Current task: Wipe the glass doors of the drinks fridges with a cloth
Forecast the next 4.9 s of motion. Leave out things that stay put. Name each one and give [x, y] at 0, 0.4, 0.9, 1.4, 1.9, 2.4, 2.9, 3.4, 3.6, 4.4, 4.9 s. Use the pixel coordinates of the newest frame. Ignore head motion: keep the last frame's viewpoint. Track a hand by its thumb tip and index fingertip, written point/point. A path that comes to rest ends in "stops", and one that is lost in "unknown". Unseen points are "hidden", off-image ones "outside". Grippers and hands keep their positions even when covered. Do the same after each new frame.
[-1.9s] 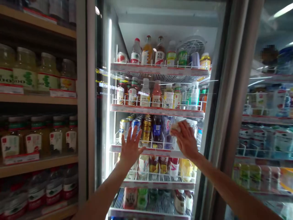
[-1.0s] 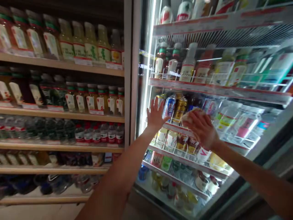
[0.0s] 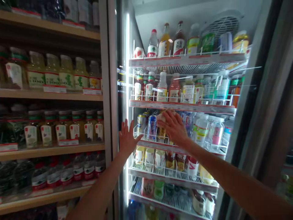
small beige cleaning cloth: [162, 120] [140, 117] [132, 128] [190, 107] [211, 128] [227, 122] [207, 105] [230, 95] [203, 104] [245, 87] [203, 89]
left hand: [141, 134]/[132, 121] [126, 137]/[121, 125] [115, 128]/[110, 117] [153, 124]/[148, 109] [170, 125]/[166, 111] [169, 121]/[164, 106] [160, 111]/[153, 97] [159, 112]/[153, 98] [159, 110]/[153, 98] [170, 103]/[165, 89] [169, 104]/[164, 90]
right hand: [164, 135]/[156, 128] [141, 132]/[134, 127] [135, 133]/[129, 129] [188, 125]/[181, 116] [212, 133]/[204, 124] [224, 129]/[219, 119] [208, 116]/[203, 106] [216, 108]/[214, 97] [209, 110]/[203, 100] [229, 101]/[227, 89] [210, 93]/[205, 82]

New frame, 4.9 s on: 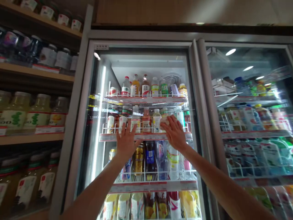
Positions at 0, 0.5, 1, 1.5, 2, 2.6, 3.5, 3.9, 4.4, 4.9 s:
small beige cleaning cloth: [166, 123] [182, 102] [152, 115] [159, 126] [148, 118] [138, 123] [139, 135] [134, 149] [134, 158] [109, 148]
left hand: [140, 138]/[136, 125] [139, 138]/[135, 125] [141, 128]/[140, 117] [157, 125]/[156, 114] [150, 118]/[150, 110] [143, 125]/[139, 115] [138, 135]/[136, 125] [131, 149]/[131, 138] [130, 162]/[133, 149] [118, 156]/[115, 144]
right hand: [171, 126]/[166, 118] [175, 112]/[173, 104] [156, 122]/[151, 112] [177, 127]/[179, 116] [175, 127]/[177, 116] [174, 128]/[174, 117] [175, 133]/[173, 124] [172, 142]/[173, 130] [176, 153]/[176, 139] [176, 154]/[176, 139]

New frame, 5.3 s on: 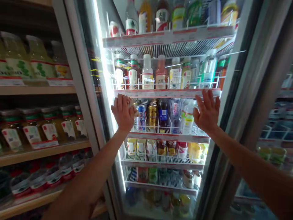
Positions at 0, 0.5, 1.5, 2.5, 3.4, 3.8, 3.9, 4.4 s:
small beige cleaning cloth: [130, 108] [158, 117] [204, 146] [155, 119] [134, 120] [142, 100] [153, 102] [194, 106]
left hand: [141, 113]/[138, 102] [155, 122]/[160, 113] [204, 143]/[215, 140] [155, 125]/[160, 117] [136, 123]/[136, 113] [150, 105]/[149, 93] [158, 106]/[158, 93] [192, 105]/[199, 96]
right hand: [193, 108]/[194, 95] [193, 109]/[195, 95] [232, 135]/[237, 118] [180, 126]/[174, 114] [170, 122]/[162, 113] [187, 120]/[183, 108] [192, 119]/[189, 107] [208, 114]/[210, 97]

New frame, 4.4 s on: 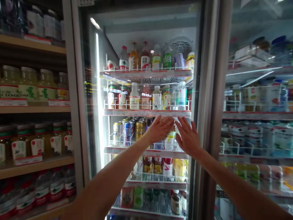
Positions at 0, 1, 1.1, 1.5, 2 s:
small beige cleaning cloth: [167, 126] [145, 103] [151, 110] [131, 100] [111, 96]
left hand: [166, 125]/[171, 118] [149, 105]/[151, 95] [149, 110]/[153, 102] [131, 101]/[132, 92] [118, 99]/[116, 89]
right hand: [177, 133]/[175, 120] [178, 125]/[177, 112] [175, 124]/[173, 111] [162, 119]/[159, 107] [153, 114]/[148, 102]

